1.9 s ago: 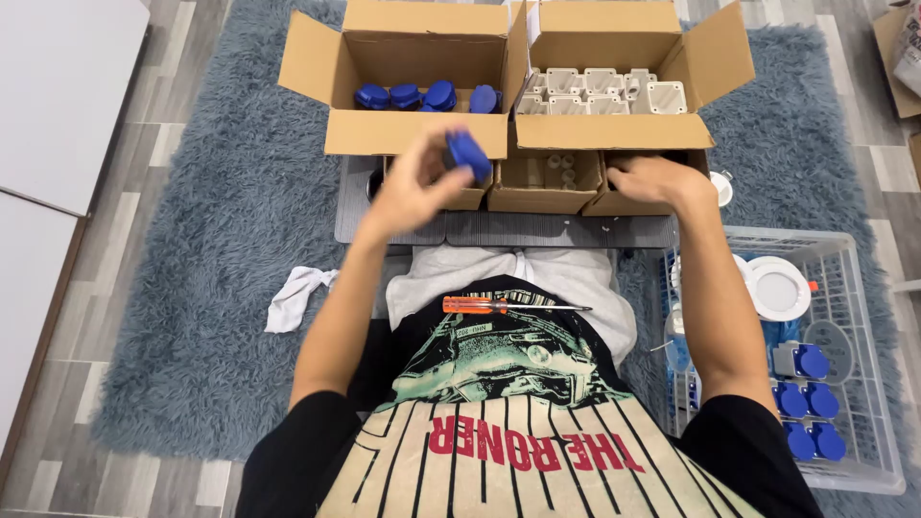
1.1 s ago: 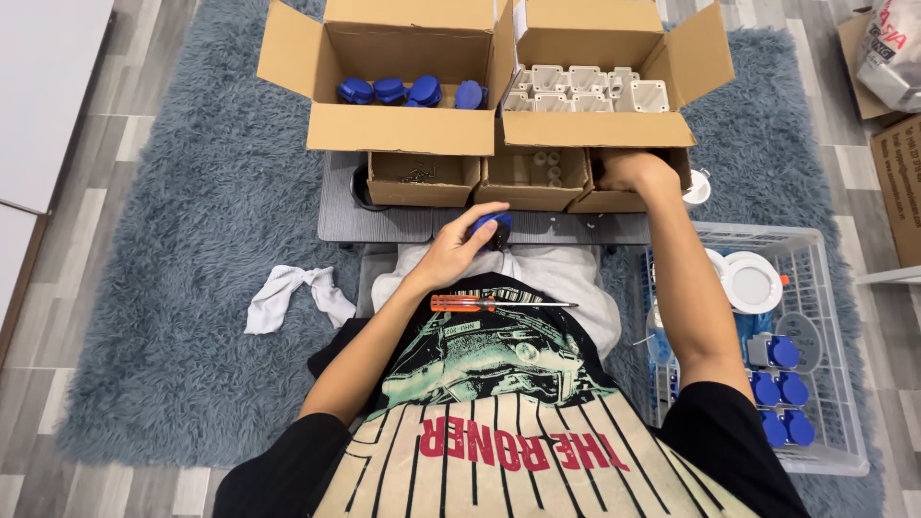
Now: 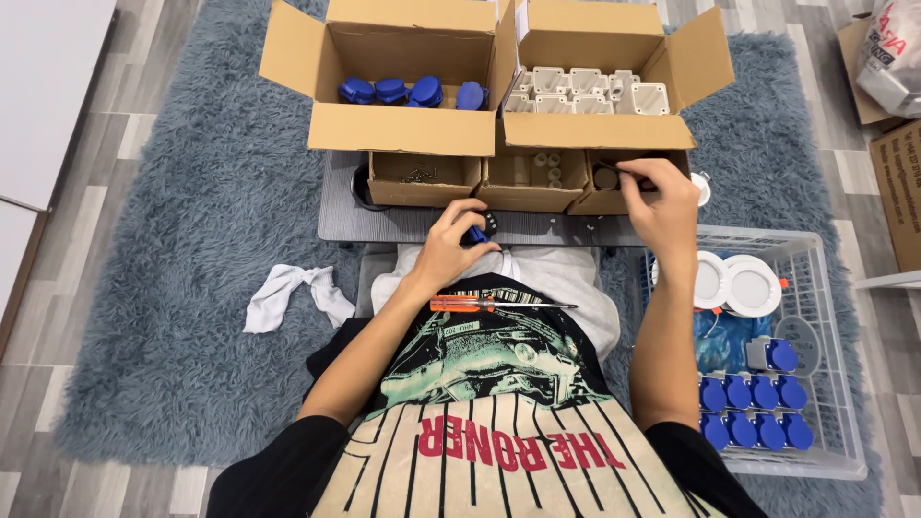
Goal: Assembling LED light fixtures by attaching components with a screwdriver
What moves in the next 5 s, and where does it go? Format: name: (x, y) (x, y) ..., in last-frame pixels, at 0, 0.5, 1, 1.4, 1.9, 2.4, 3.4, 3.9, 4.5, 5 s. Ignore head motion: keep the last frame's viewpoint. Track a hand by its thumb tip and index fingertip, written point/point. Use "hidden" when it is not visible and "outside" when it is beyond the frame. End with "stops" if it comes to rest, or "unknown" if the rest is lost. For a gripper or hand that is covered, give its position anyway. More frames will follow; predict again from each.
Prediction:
blue-capped socket with black base: (481, 229) (493, 230) (498, 228) (495, 232) (503, 235) (497, 239) stops
thin black rubber gasket: (610, 170) (561, 218) (505, 230) (512, 239) (506, 233) (499, 234) (498, 235) hidden hidden hidden
left hand: (498, 246)/(481, 231) (500, 252)/(492, 239) (490, 229)/(491, 221) (500, 239)/(507, 234) (491, 233)/(495, 235) (485, 233)/(489, 234) (486, 240)/(486, 241) (489, 246)/(486, 242) (486, 245)/(486, 248) (497, 263)/(479, 232)
right hand: (625, 175)/(619, 168) (575, 205)/(576, 198) (519, 239)/(521, 229) (522, 241)/(523, 236) (519, 238)/(517, 235) (513, 238)/(511, 237) (509, 239)/(509, 240) (514, 238)/(510, 239) (515, 243)/(507, 245) (510, 248)/(504, 247)

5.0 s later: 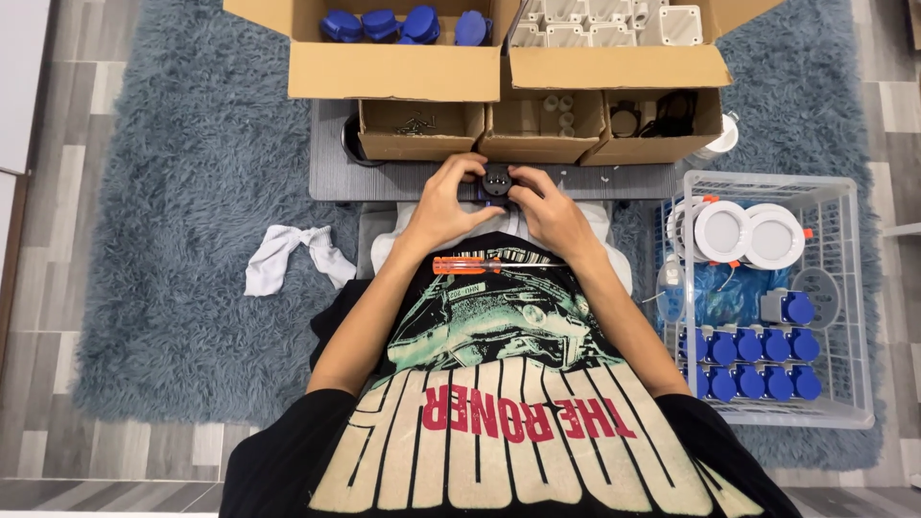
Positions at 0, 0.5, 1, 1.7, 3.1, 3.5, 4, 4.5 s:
blue-capped socket with black base: (495, 184) (493, 182) (493, 182) (494, 182) (482, 186) (475, 179) (446, 163) (467, 194)
white plastic socket housing: (681, 26) (681, 26) (681, 26) hidden (662, 23) outside (526, 175) (497, 201)
left hand: (501, 210)/(482, 175) (499, 210)/(479, 173) (498, 210)/(480, 172) (500, 211)/(481, 164) (488, 209)/(474, 163) (480, 209)/(461, 156) (442, 174)/(439, 136) (483, 224)/(469, 161)
right hand: (516, 193)/(509, 192) (510, 196)/(507, 194) (509, 197)/(506, 194) (508, 196)/(511, 195) (655, 33)/(685, 18) outside (511, 210)/(531, 154) (484, 236)/(494, 166)

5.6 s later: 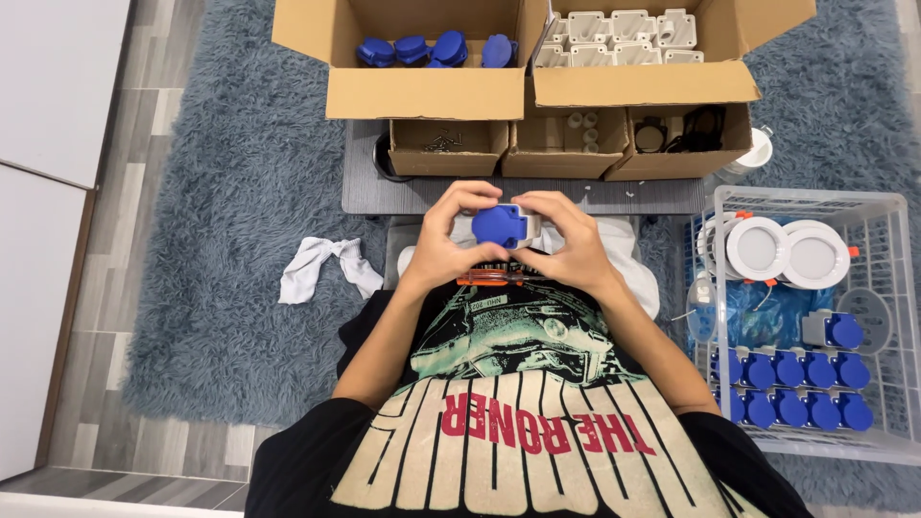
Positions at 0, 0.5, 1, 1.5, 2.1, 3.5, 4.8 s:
blue-capped socket with black base: (498, 226) (468, 229) (464, 221) (470, 224) (471, 221) (483, 231) (485, 242)
white plastic socket housing: (528, 226) (493, 216) (493, 211) (498, 216) (498, 212) (495, 212) (498, 223)
small white cable grommet: hidden hidden hidden hidden (546, 130) (518, 221) hidden
left hand: (513, 259)/(501, 203) (483, 224)/(482, 186) (475, 209)/(483, 189) (482, 214)/(489, 194) (481, 208)/(489, 194) (506, 229)/(497, 196) (517, 255)/(510, 207)
right hand: (510, 246)/(518, 202) (518, 224)/(517, 177) (535, 138)/(545, 140) (521, 135)/(538, 140) (548, 142)/(536, 130) (518, 230)/(521, 222) (530, 249)/(537, 250)

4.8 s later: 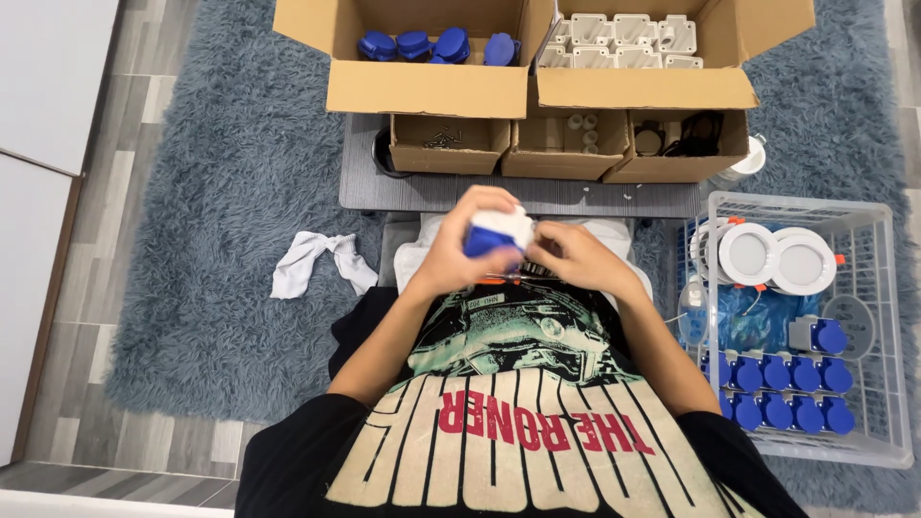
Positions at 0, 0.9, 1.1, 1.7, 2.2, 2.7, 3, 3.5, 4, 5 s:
blue-capped socket with black base: (491, 243) (494, 195) stops
white plastic socket housing: (504, 224) (491, 212) (484, 212) (478, 213) (482, 213) (490, 214) (490, 214) (490, 214) (490, 214) (479, 211)
orange-handled screwdriver: (505, 278) (502, 279) (529, 254) (527, 133) (518, 135) (585, 123) (593, 124) (605, 128) (605, 135) (613, 132)
small metal screw: hidden hidden hidden hidden hidden (454, 139) (452, 140) (454, 140) (455, 154) (507, 199)
left hand: (521, 257)/(516, 209) (513, 218)/(493, 176) (510, 218)/(490, 177) (509, 219)/(488, 179) (514, 220)/(485, 174) (461, 155)/(455, 126) (457, 147)/(460, 134) (454, 151)/(451, 140) (454, 165)/(450, 156) (513, 217)/(506, 184)
right hand: (531, 252)/(537, 254) (498, 291)/(502, 276) (530, 269)/(528, 250) (537, 143)/(569, 112) (523, 144)/(546, 116) (615, 122)/(652, 100) (625, 120)/(662, 99) (642, 122)/(681, 103) (643, 134)/(682, 113) (635, 122)/(697, 61)

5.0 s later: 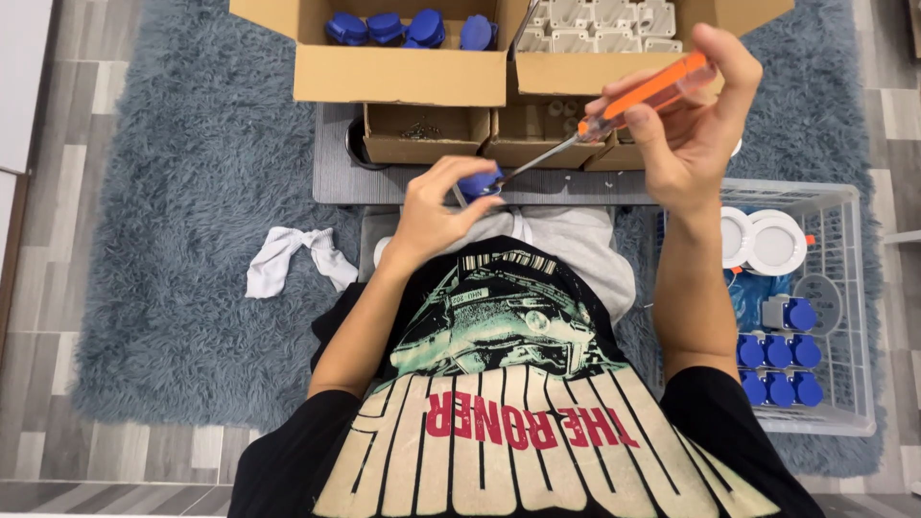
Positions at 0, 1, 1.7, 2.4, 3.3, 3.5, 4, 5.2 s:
orange-handled screwdriver: (612, 115) (560, 106) (534, 110) (528, 117) (523, 136) (520, 127) (517, 140) (519, 127)
right hand: (630, 103)/(700, 39) (564, 101)/(598, 28) (499, 120)/(523, 44) (502, 121)/(504, 60) (540, 146)/(501, 77) (509, 143)/(496, 79) (534, 150)/(490, 82) (483, 121)/(493, 57)

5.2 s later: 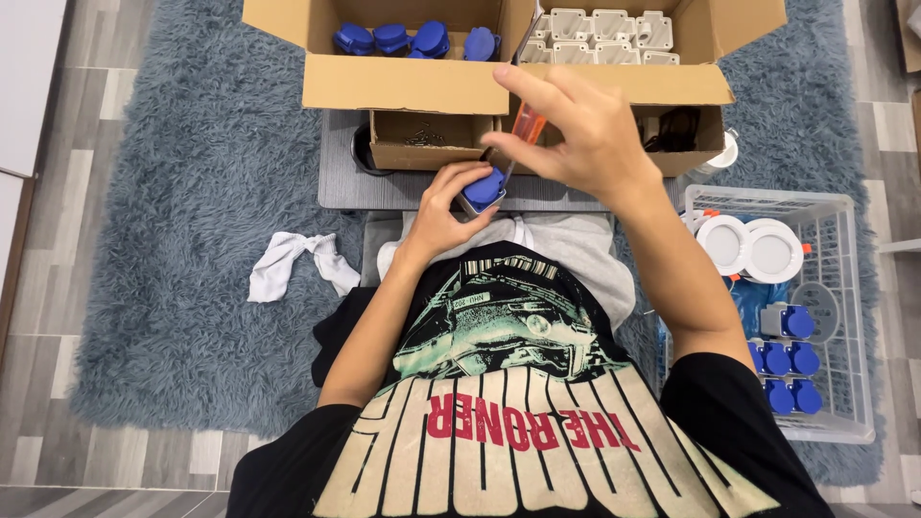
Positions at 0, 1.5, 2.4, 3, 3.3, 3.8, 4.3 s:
orange-handled screwdriver: (524, 134) (527, 127) (527, 136) (527, 137) (537, 130) (573, 102) (515, 132)
right hand: (489, 128)/(500, 67) (522, 142)/(505, 75) (518, 152)/(511, 91) (526, 155)/(513, 91) (512, 121)/(540, 59) (579, 97)/(638, 29) (510, 137)/(535, 106)

